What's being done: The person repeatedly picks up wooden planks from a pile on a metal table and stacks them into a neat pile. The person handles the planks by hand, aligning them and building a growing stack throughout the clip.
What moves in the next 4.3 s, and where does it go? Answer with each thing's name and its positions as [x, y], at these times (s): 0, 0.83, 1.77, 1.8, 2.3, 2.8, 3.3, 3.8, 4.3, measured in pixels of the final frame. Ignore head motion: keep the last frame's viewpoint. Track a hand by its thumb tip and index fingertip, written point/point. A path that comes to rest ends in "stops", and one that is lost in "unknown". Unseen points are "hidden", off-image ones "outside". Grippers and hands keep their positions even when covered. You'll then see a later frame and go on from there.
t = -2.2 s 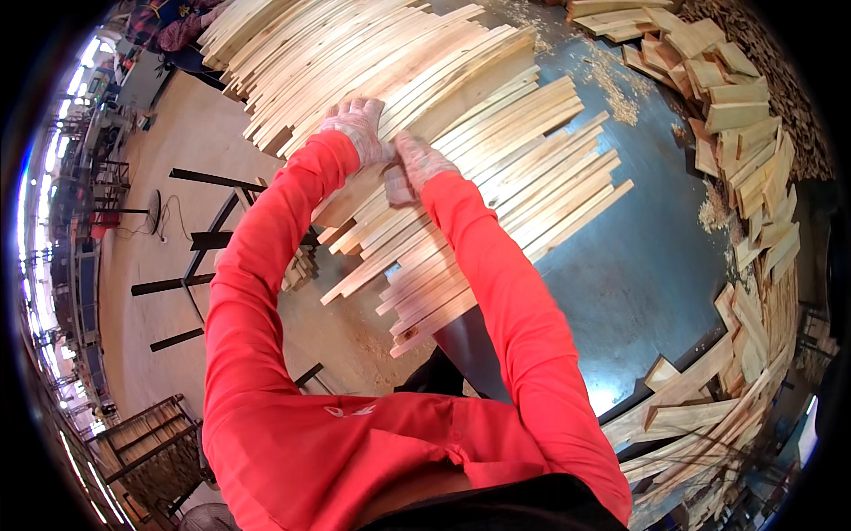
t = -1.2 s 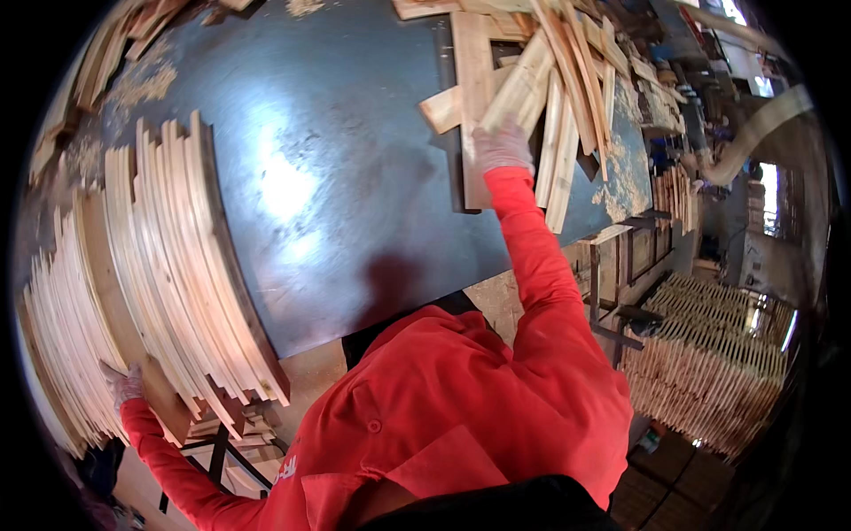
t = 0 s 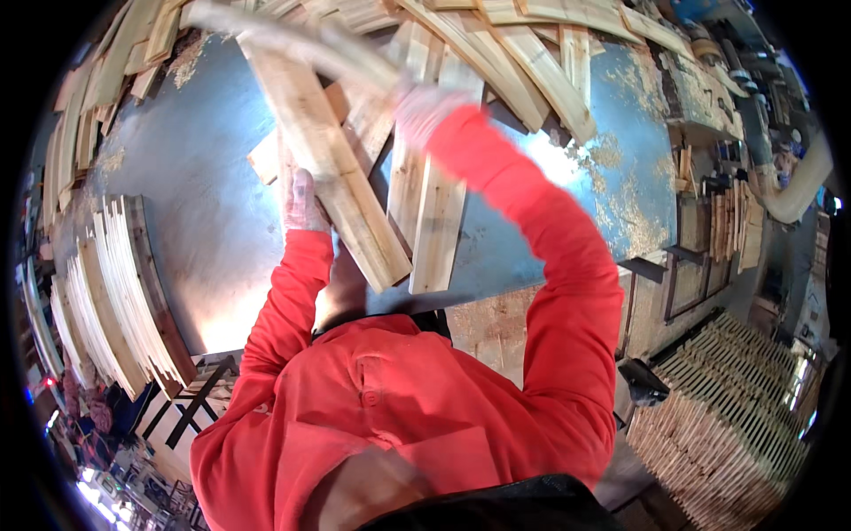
long tan wooden plank: [323, 153] [225, 244] [228, 317] [228, 317] [228, 317] hidden hidden hidden hidden
bundle of pale wooden planks: hidden hidden [254, 239] [243, 248] [215, 271] [261, 219] [258, 230] [254, 239] [228, 228]
pale narrow wooden plank: hidden hidden [275, 223] [264, 232] [245, 233] [267, 215] [281, 200] [267, 227] hidden
left hand: [307, 171]/[310, 162] [205, 219]/[210, 209] [222, 247]/[232, 221] [215, 252]/[228, 226] [188, 252]/[178, 240] [248, 241]/[239, 229] [244, 269]/[248, 259] [258, 285]/[240, 260] [265, 276]/[217, 272]
right hand: [399, 102]/[410, 89] [436, 134]/[485, 89] [258, 247]/[284, 190] [249, 253]/[276, 198] [230, 251]/[233, 204] [253, 243]/[264, 206] [272, 211]/[276, 196] [250, 243]/[265, 222] [260, 99]/[241, 50]

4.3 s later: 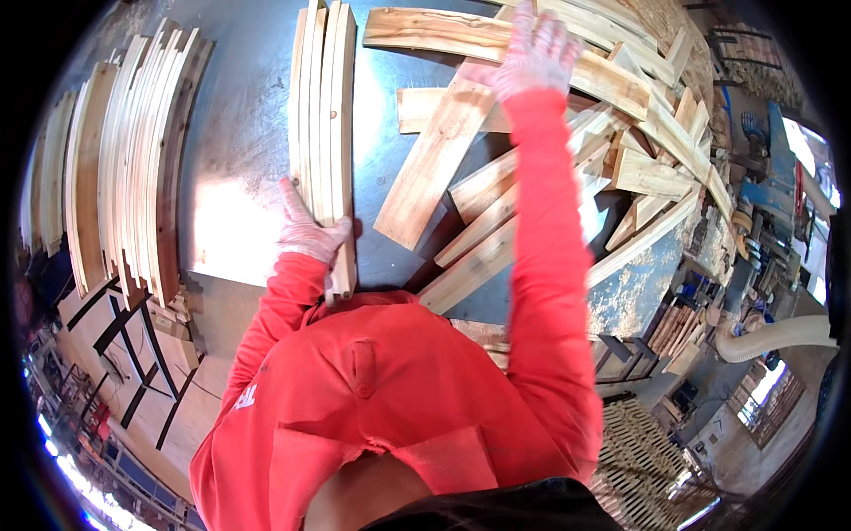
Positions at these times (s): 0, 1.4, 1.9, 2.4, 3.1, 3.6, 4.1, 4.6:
bundle of pale wooden planks: [323, 139] [284, 137] [277, 162] stops
pale pink-grained wooden plank: [436, 153] [352, 148] [305, 162] stops
long knotty pine plank: [499, 179] [499, 179] [499, 179] [452, 185] [430, 203] [434, 173] [428, 102] [391, 142]
long pale pine plank: [489, 223] [489, 223] [489, 223] [496, 196] [479, 194] [479, 194] [479, 194] [420, 156]
long cream wooden plank: [479, 265] [479, 265] [495, 241] [522, 213] [495, 220] [506, 189] [475, 202] [505, 197]
left hand: [345, 218]/[280, 181] [282, 227]/[234, 187] [460, 179]/[435, 120] [426, 203]/[423, 198] [417, 235]/[405, 223] [435, 136]/[429, 124] [415, 176]/[395, 137] [381, 195]/[383, 145]
right hand: [482, 58]/[522, 9] [331, 137]/[371, 113] [521, 202]/[556, 219] [543, 197]/[515, 176] [441, 279]/[461, 243] [428, 285]/[435, 258] [479, 216]/[483, 212] [503, 212]/[510, 208]

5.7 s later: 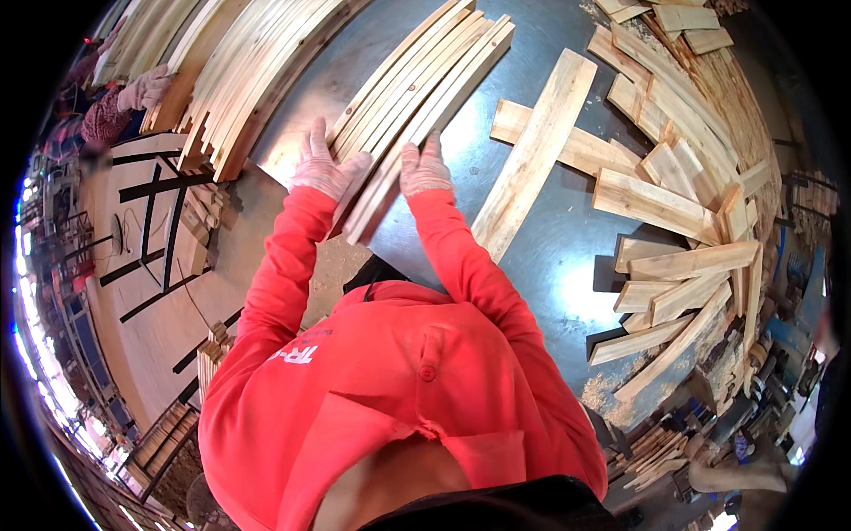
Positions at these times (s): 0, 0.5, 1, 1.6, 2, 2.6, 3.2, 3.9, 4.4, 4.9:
bundle of pale wooden planks: [410, 106] [404, 102] [396, 98] [312, 68] [323, 57] stops
long cream wooden plank: [535, 157] [535, 157] [535, 157] [535, 157] [535, 157] [526, 147] [385, 132] hidden hidden hidden
left hand: [377, 167]/[337, 125] [362, 180]/[345, 129] [355, 155]/[361, 146] [305, 152]/[270, 109] [297, 132]/[261, 107] [335, 146]/[328, 139] [402, 138]/[425, 99] [243, 92]/[230, 73] [450, 79]/[461, 45] [639, 209]/[631, 208]
right hand: [410, 146]/[440, 131] [433, 154]/[429, 150] [381, 165]/[427, 132] [342, 70]/[357, 60] outside [498, 165]/[522, 176] [496, 200]/[498, 154] [317, 123]/[335, 107] [649, 214]/[680, 243] [650, 222]/[672, 233]

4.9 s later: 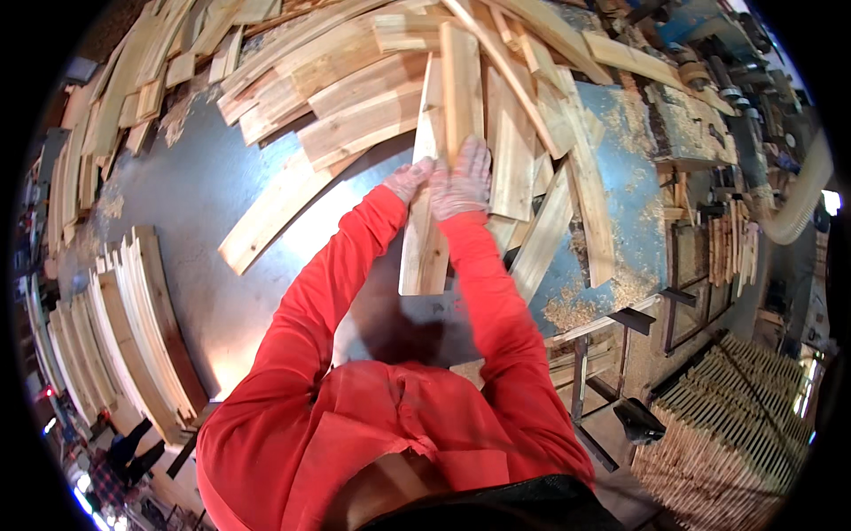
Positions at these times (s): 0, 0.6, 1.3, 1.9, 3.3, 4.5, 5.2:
thick pale wooden plank: [425, 192] [270, 259] [210, 332] [210, 332] [210, 332] hidden hidden
orange-tan wooden plank: [461, 100] [295, 232] [256, 279] [229, 316] [229, 316] hidden hidden
small bunch of wide wooden planks: hidden hidden [481, 16] [379, 181] [265, 297] [230, 341] [198, 310]
small bunch of long wooden planks: hidden hidden hidden hidden [317, 265] [288, 263] [288, 248]
left hand: [423, 160]/[430, 163] [281, 262]/[283, 265] [227, 230]/[226, 211] [341, 158]/[379, 145] [269, 304]/[275, 287] [231, 349]/[201, 348] [229, 358]/[201, 348]
right hand: [433, 163]/[476, 137] [285, 273]/[296, 264] [537, 5]/outside [350, 142]/[366, 117] [307, 295]/[309, 264] [283, 287]/[277, 246] [307, 312]/[300, 258]

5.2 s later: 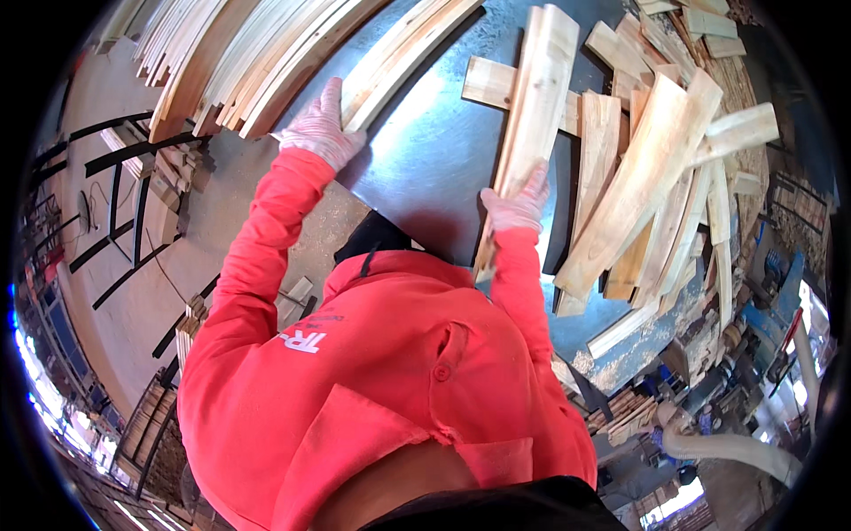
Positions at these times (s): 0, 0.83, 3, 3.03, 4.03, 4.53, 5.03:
flat wooden plank with dark knot: [512, 90] [538, 98] [524, 97] stops
small bunch of wide wooden planks: [399, 56] [254, 2] hidden hidden hidden hidden hidden
small bunch of long wooden planks: [529, 133] [367, 78] [367, 78] [367, 78] [391, 47] [393, 49] [404, 41]
long reddish wooden plank: hidden hidden hidden hidden [470, 76] [401, 41] [401, 41]
thick bunch of wooden planks: hidden hidden hidden hidden [226, 47] [245, 0] [211, 22]
left hand: [365, 132]/[335, 82] [207, 83]/[201, 37] [585, 34]/outside [590, 6]/outside [352, 135]/[317, 94] [214, 69]/[190, 39] [376, 137]/[354, 80]
right hand: [490, 190]/[546, 162] [489, 71]/[517, 53] [594, 34]/[635, 38] [608, 44]/[653, 56] [432, 100]/[469, 67] [229, 48]/[277, 14] [437, 107]/[455, 96]

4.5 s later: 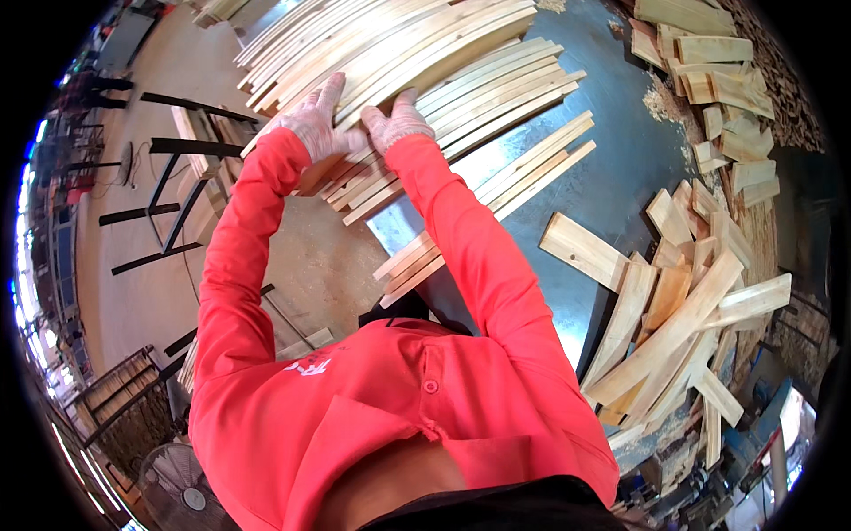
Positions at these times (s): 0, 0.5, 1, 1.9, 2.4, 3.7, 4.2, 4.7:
small bunch of long wooden planks: [512, 186] [523, 182] [508, 196] [491, 166] [440, 212] [484, 185] [463, 115] [463, 115]
long reddish wooden plank: [521, 202] [521, 202] [531, 210] [502, 153] [551, 139] hidden hidden hidden
thick bunch of wooden planks: [406, 73] [383, 93] [383, 93] [383, 93] [383, 93] [405, 79] [325, 40] [149, 189]
left hand: [352, 127]/[333, 76] [471, 256]/[467, 196] [454, 170]/[437, 144] [432, 223]/[425, 169] [424, 174]/[419, 100] [366, 136]/[337, 72] [280, 94]/[275, 68] [153, 205]/[139, 221]
right hand: [371, 112]/[419, 95] [525, 245]/[538, 235] [479, 218]/[527, 208] [540, 113]/[583, 104] [558, 148]/[561, 121] [483, 176]/[500, 178] [459, 105]/[469, 94] [403, 46]/[425, 47]

